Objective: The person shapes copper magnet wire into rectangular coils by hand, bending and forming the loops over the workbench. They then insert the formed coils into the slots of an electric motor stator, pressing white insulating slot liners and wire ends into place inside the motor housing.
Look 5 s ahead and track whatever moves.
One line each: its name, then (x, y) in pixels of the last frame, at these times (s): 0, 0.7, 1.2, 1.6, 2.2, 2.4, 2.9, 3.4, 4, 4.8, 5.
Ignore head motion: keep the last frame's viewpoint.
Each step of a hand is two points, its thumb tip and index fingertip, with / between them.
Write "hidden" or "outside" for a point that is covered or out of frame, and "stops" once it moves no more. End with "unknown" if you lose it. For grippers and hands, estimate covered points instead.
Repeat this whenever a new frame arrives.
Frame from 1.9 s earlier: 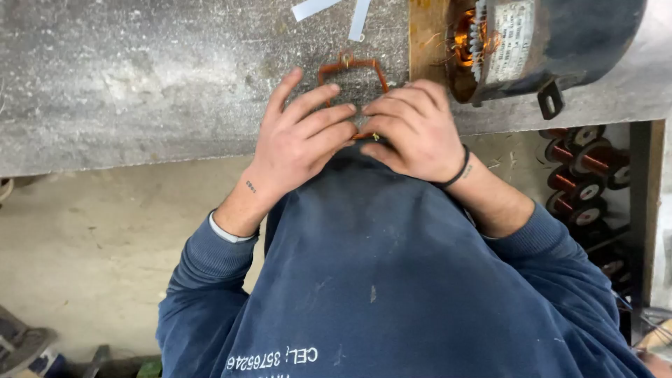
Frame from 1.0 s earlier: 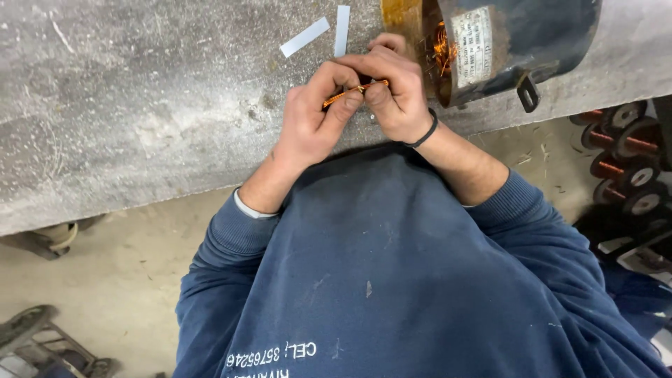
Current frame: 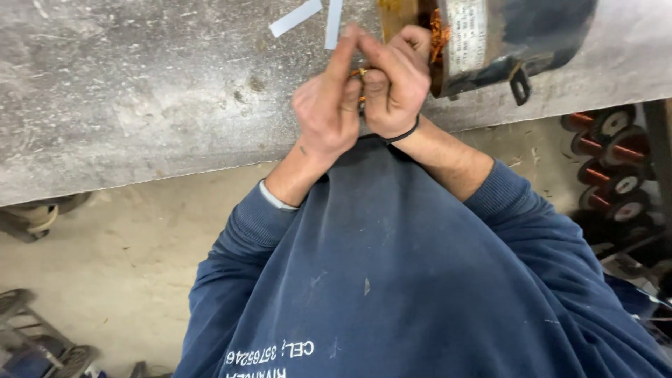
copper wire coil: (360, 84) (352, 63) (350, 62) (344, 61) (363, 67) (381, 81) (397, 96) (386, 92) (417, 84) (409, 108) (397, 119)
left hand: (361, 78)/(348, 31) (298, 49)/(313, 7) (294, 53)/(311, 15) (298, 58)/(315, 23) (311, 44)/(331, 19) (345, 54)/(372, 34) (385, 54)/(423, 48) (379, 29)/(387, 43) (383, 64)/(392, 39) (390, 134)/(394, 85) (370, 140)/(384, 82)
right hand: (368, 77)/(362, 35) (390, 98)/(372, 100) (383, 93)/(376, 70) (360, 100)/(359, 64) (358, 124)/(409, 56) (351, 143)/(402, 58) (372, 145)/(429, 80) (379, 136)/(407, 94) (391, 126)/(445, 85) (454, 99)/(452, 99) (453, 102)/(441, 104)

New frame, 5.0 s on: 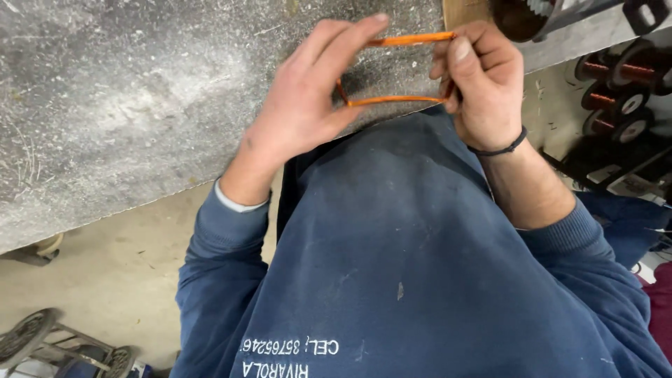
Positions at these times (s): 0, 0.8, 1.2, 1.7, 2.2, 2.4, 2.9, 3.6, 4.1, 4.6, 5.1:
copper wire coil: (397, 70) (387, 80) (394, 57) (388, 46) (365, 63) (365, 67) outside (333, 65) (405, 15) (381, 48) (376, 53)
left hand: (366, 99)/(376, 20) (347, 93)/(342, 53) (355, 87)/(360, 29) (367, 74)/(352, 31) (370, 75)/(340, 12) (372, 78)/(329, 26) (354, 76)/(351, 71) (341, 57)/(333, 49) (307, 84)/(295, 52) (272, 115)/(265, 90) (243, 101)/(251, 97)
right hand: (466, 43)/(451, 48) (462, 57)/(445, 59) (499, 101)/(494, 63) (656, 46)/(624, 53) outside outside outside (451, 2)/outside (410, 26)/(419, 6) (400, 20)/(408, 5) outside

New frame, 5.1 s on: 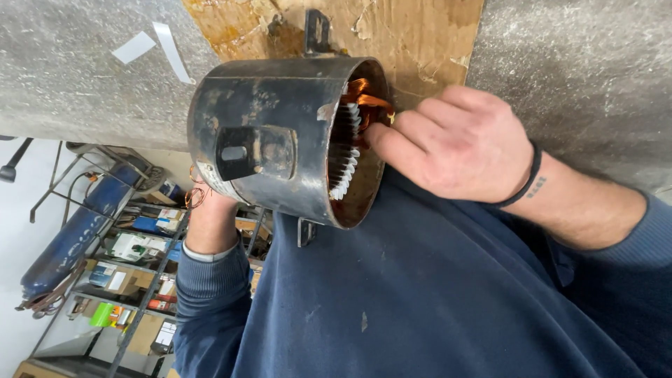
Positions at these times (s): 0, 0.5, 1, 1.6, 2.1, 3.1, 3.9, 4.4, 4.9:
left hand: (242, 134)/(253, 116) (275, 165)/(262, 117) (263, 147)/(255, 116) (246, 137)/(249, 114) (258, 136)/(253, 108) (220, 108)/(234, 91) (258, 145)/(255, 111) (230, 112)/(243, 96) (210, 107)/(233, 92)
right hand: (393, 135)/(384, 129) (372, 160)/(384, 138) (364, 160)/(379, 138) (370, 144)/(386, 132) (365, 151)/(377, 134) (366, 146)/(385, 134) (366, 151)/(379, 138) (369, 149)/(385, 142) (372, 148)/(394, 138)

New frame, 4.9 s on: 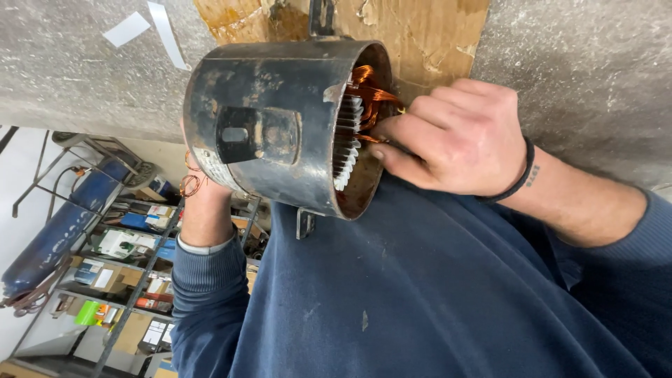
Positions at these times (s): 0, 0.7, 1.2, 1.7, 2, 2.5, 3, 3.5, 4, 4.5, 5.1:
copper wire coil: (378, 107) (366, 107) (370, 105) (370, 103) (394, 105) (399, 125) (399, 125) (399, 125) (399, 125) (399, 125) hidden
white insulating strip: (126, 29) (126, 29) (126, 29) (126, 29) (126, 29) (126, 29) (172, 86) (255, 194) (280, 219) (282, 223) (316, 254)
left hand: (208, 103)/(232, 88) (246, 136)/(243, 108) (246, 140)/(238, 115) (248, 137)/(241, 115) (264, 132)/(251, 103) (171, 90)/(126, 70) (187, 137)/(155, 124) (235, 208)/(232, 212) (248, 256)/(233, 237) (263, 257)/(256, 246) (285, 282)/(279, 290)
right hand: (373, 143)/(396, 132) (372, 149)/(388, 137) (378, 149)/(399, 134) (376, 145)/(391, 136) (409, 143)/(421, 135) (518, 120)/(528, 124) (605, 220)/(624, 211) (302, 283)/(299, 267) (279, 246)/(268, 236) (283, 241)/(278, 248) (314, 259)/(313, 274)

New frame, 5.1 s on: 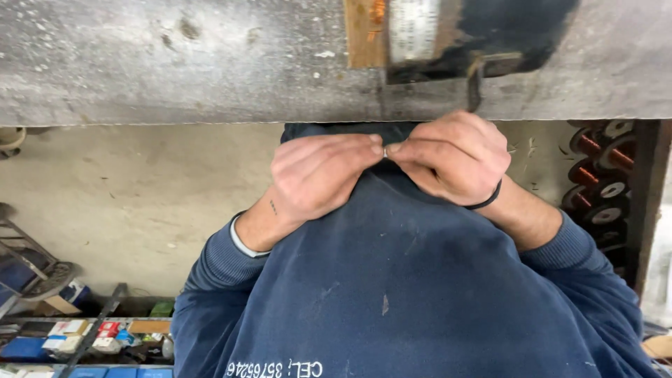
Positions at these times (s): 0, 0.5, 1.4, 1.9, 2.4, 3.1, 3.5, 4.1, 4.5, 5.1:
white insulating strip: (385, 152) (423, 173) (414, 161) (412, 148) (415, 144) (414, 161) (409, 150) (413, 152) (404, 148) (464, 104)
left hand: (372, 154)/(375, 149) (409, 174)/(406, 171) (431, 176)/(425, 144) (415, 159)/(411, 144) (417, 151)/(411, 144) (408, 165)/(390, 162) (409, 162)/(404, 147) (404, 160)/(416, 141) (412, 152)/(421, 132) (315, 143)/(301, 117)
right hand: (389, 148)/(400, 147) (436, 168)/(458, 167) (438, 163)/(436, 153) (422, 153)/(433, 140) (420, 143)/(430, 136) (422, 162)/(448, 153) (414, 159)/(422, 141) (421, 161)/(450, 150) (443, 151)/(435, 133) (499, 115)/(496, 93)

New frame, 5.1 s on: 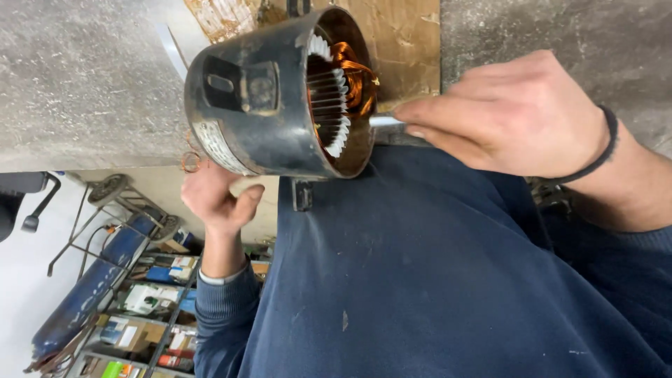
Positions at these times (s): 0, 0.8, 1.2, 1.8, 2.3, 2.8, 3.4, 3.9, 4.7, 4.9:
copper wire coil: (363, 82) (363, 82) (363, 82) (363, 82) (327, 85) (327, 88) (335, 86) (324, 82) (341, 105) (341, 106)
white insulating strip: (388, 122) (348, 120) (339, 120) (344, 124) hidden hidden hidden hidden hidden hidden
left hand: (266, 184)/(250, 161) (303, 181)/(291, 140) (300, 180)/(284, 135) (299, 177)/(266, 134) (299, 178)/(271, 138) (295, 177)/(254, 129) (294, 174)/(269, 139) (218, 115)/(212, 94) (241, 98)/(230, 77) (213, 102)/(224, 75)
right hand: (412, 141)/(401, 120) (380, 130)/(367, 116) (371, 129)/(357, 113) (390, 120)/(361, 116) (349, 112)/(361, 101) (353, 125)/(345, 110) (350, 126)/(351, 108) (333, 101)/(354, 71) (348, 66)/(336, 60) (352, 66)/(340, 59)

